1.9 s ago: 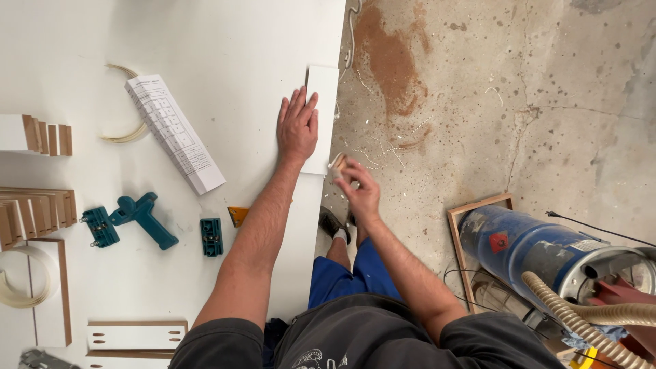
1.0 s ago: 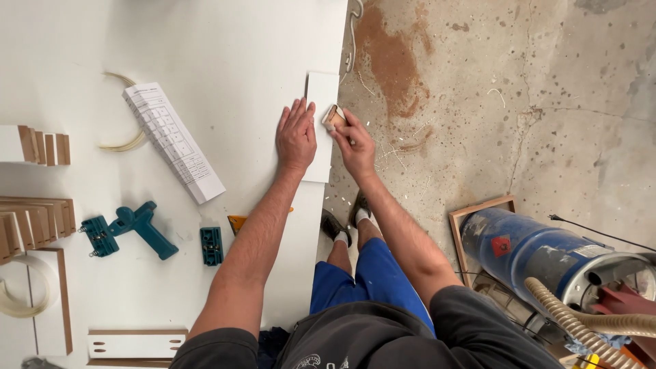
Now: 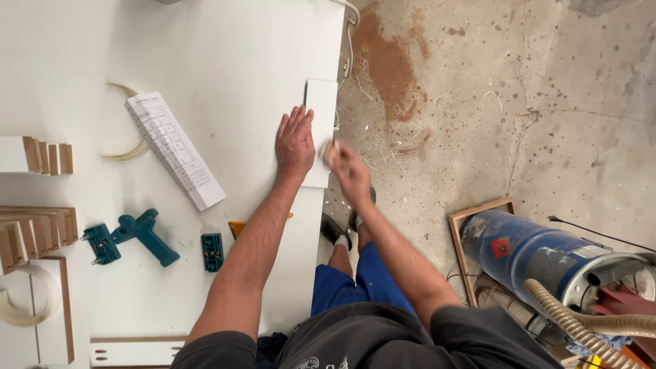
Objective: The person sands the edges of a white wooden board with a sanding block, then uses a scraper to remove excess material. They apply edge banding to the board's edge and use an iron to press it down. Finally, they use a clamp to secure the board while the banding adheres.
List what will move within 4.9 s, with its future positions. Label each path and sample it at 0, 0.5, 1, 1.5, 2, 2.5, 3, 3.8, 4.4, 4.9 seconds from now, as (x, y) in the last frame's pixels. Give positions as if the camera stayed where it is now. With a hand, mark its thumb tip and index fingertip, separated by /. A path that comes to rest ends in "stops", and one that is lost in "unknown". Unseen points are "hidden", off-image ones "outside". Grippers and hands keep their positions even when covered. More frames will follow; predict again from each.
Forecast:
white wooden board: (319, 133) (318, 132) (318, 132) (320, 133) (318, 132) (321, 133) (339, 138) (460, 139) (303, 132) (235, 140)
sanding block: (331, 152) (337, 91) (329, 136) (338, 95) (329, 93) (293, 262) (305, 259) stops
left hand: (310, 123)/(312, 111) (311, 122)/(313, 110) (307, 123)/(312, 110) (310, 123)/(314, 110) (307, 122)/(311, 109) (309, 122)/(314, 110) (332, 145)/(324, 122) (465, 149)/(439, 128) (312, 145)/(295, 141) (286, 151)/(225, 166)
right hand: (331, 161)/(333, 158) (333, 104)/(338, 99) (328, 144)/(329, 142) (334, 108)/(338, 108) (329, 104)/(331, 103) (292, 273)/(294, 264) (328, 177)/(334, 167) (501, 116)/(454, 120) (343, 157)/(343, 151) (202, 104)/(217, 114)

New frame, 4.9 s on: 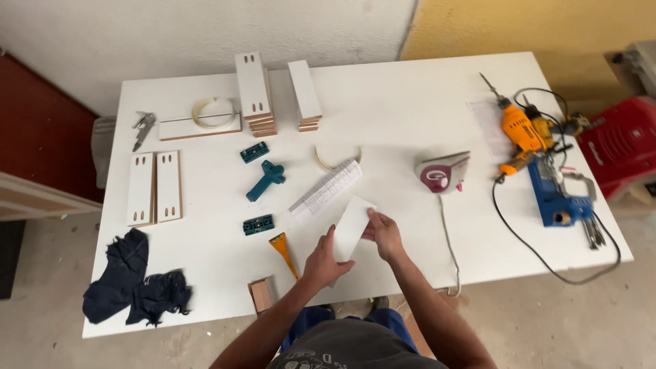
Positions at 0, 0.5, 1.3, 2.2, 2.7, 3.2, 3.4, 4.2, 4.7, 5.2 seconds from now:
white wooden board: (351, 229) (312, 99) (301, 76) (308, 96) stops
white wooden board with pocket holes: (168, 186) (168, 186) (168, 186) (172, 178) (251, 178) (366, 187) (379, 193) (360, 204) (360, 205) (364, 232)
left hand: (353, 263)/(333, 225) (326, 124)/(302, 109) (322, 99)/(292, 76) (191, 194)/(178, 194) (242, 199)/(250, 184) (354, 215)/(359, 193) (367, 222)/(372, 203) (348, 231)/(361, 215) (372, 239)/(357, 215) (342, 254)/(338, 237)
right hand: (369, 209)/(363, 215) (369, 208)/(374, 213) (369, 203)/(376, 210) (365, 209)/(372, 216) (334, 202)/(330, 204) (383, 200)/(378, 191) (394, 222)/(394, 197) (395, 193)/(387, 187) (373, 215)/(372, 204) (367, 235)/(358, 231)

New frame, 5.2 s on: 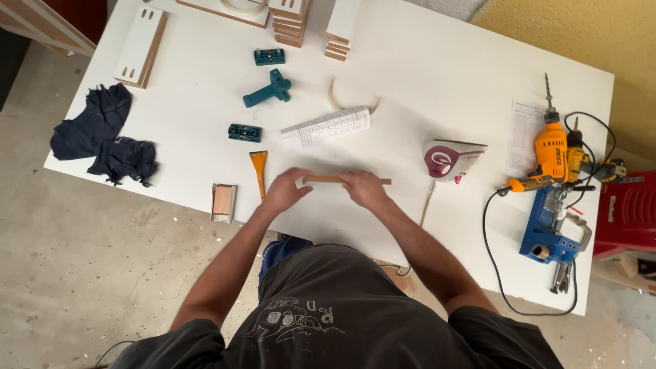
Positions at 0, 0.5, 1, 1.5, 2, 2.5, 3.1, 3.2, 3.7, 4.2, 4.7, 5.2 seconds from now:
white wooden board with pocket holes: (343, 180) (334, 184) (336, 188) (336, 188) (336, 188) (336, 188) (336, 188) (336, 188) (330, 179) (332, 178) (336, 179) (329, 180)
white edge banding strip: hidden hidden (350, 112) (361, 70) (325, 172) (341, 209) (342, 186) (341, 185) (334, 175) (335, 174) (338, 175) hidden
folded printed paper sheet: (327, 128) (327, 128) (327, 128) (327, 128) (327, 128) (327, 128) (327, 128) (327, 128) (327, 128) (353, 135) (348, 158) (335, 170)
left hand: (311, 190)/(313, 172) (302, 189)/(301, 179) (289, 187)/(288, 172) (289, 160)/(288, 151) (308, 169)/(308, 163) (305, 209)/(304, 206) (302, 185)/(301, 181) (302, 184)/(299, 180) (296, 176)/(294, 172) (323, 148)/(320, 135) (325, 165)/(324, 161) (324, 182)/(323, 174)
right hand: (343, 182)/(336, 175) (327, 177)/(327, 174) (342, 104)/(344, 107) (365, 79)/(364, 76) (344, 173)/(337, 168) (382, 213)/(379, 210) (379, 186)/(378, 183) (379, 185)/(379, 182) (375, 171)/(373, 169) stops

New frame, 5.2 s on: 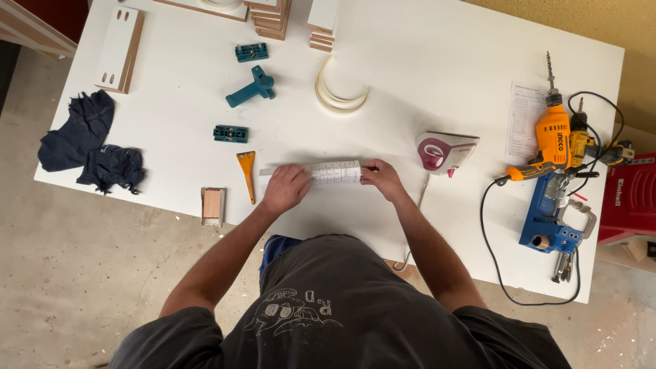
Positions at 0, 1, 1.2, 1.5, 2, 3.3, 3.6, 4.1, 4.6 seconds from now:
white wooden board with pocket holes: (320, 177) (332, 176) (325, 178) (325, 178) (321, 176) (334, 174) (327, 176) stops
folded printed paper sheet: (316, 173) (330, 175) (322, 176) (322, 177) (318, 178) (325, 176) (323, 178) stops
white and purple clothes iron: (444, 152) (444, 152) (444, 152) (444, 152) (444, 152) (444, 152) (445, 154) (386, 173) (371, 176)
left hand: (310, 182)/(308, 175) (317, 179)/(320, 179) (288, 180)/(293, 180) (289, 181)/(293, 181) (284, 178)/(280, 173) (339, 176)/(341, 178) stops
right hand: (360, 169)/(363, 167) (357, 174)/(355, 173) (357, 175)/(355, 173) (357, 175)/(356, 174) (354, 174)/(361, 167) (367, 164)/(375, 159) (427, 169)/(453, 169) (377, 171)/(397, 167) (364, 169)/(382, 167)

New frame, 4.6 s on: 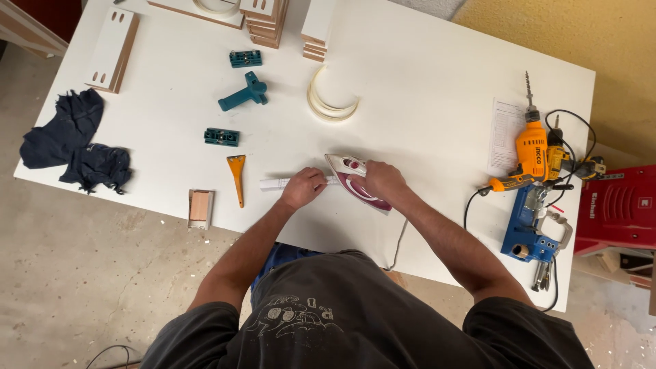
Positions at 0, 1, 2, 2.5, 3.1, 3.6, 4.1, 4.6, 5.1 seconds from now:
white wooden board with pocket holes: (313, 183) (287, 185) (293, 184) (299, 184) (292, 184) hidden hidden hidden hidden
folded printed paper sheet: (308, 182) (279, 183) (288, 183) (296, 182) (283, 182) (335, 177) stops
white and purple clothes iron: (359, 182) (287, 180) (302, 178) (355, 177) (291, 178) (257, 182) (247, 183) stops
left hand: (325, 182)/(324, 184) (274, 189)/(269, 179) (273, 188)/(268, 179) (274, 188)/(269, 179) (271, 190)/(265, 184) stops
right hand: (352, 176)/(370, 175) (280, 180)/(304, 173) (298, 176)/(322, 170) (349, 175)/(373, 170) (285, 178)/(310, 171) (251, 183)/(277, 174) (241, 186)/(268, 175) stops

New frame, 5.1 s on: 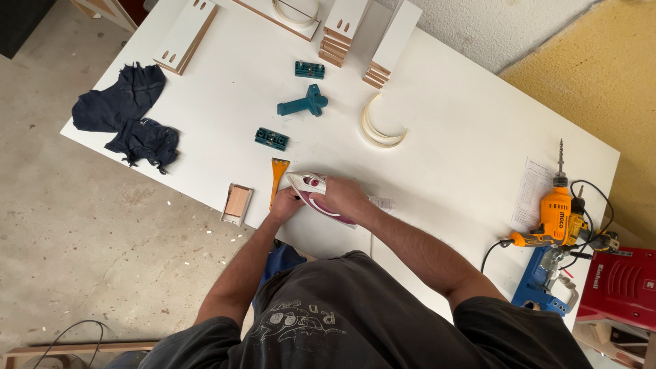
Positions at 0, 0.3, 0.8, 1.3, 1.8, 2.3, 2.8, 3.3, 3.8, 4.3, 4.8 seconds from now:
sanding block: (237, 203) (237, 203) (237, 203) (237, 203) (237, 203) (237, 203) (237, 203) (237, 203) (243, 203) (240, 193) (311, 208)
white wooden board with pocket holes: hidden hidden (339, 199) (340, 199) (339, 199) (338, 199) (351, 200) stops
folded printed paper sheet: (379, 203) (383, 203) (339, 198) (339, 198) (377, 202) (339, 197) (350, 198) (337, 157) (343, 135) stops
white and purple clothes iron: (320, 196) (326, 195) (383, 203) (388, 206) (321, 196) (409, 212) (482, 193) (476, 202) stops
left hand: (312, 200)/(311, 197) (314, 199)/(312, 194) (317, 199)/(312, 194) (318, 199)/(313, 194) (311, 200)/(308, 197) (312, 200)/(307, 194) (312, 204)/(306, 184) (298, 153)/(295, 150) (249, 192)/(243, 188) (244, 203)/(232, 194) (310, 214)/(304, 210)
right hand: (309, 195)/(329, 189) (317, 195)/(336, 189) (369, 201)/(391, 198) (376, 202)/(395, 198) (308, 196)/(328, 190) (397, 206)/(417, 205) (471, 205)/(485, 214) (459, 213)/(470, 220) (444, 234)/(449, 235) (356, 233)/(356, 232) (324, 239)/(340, 201)

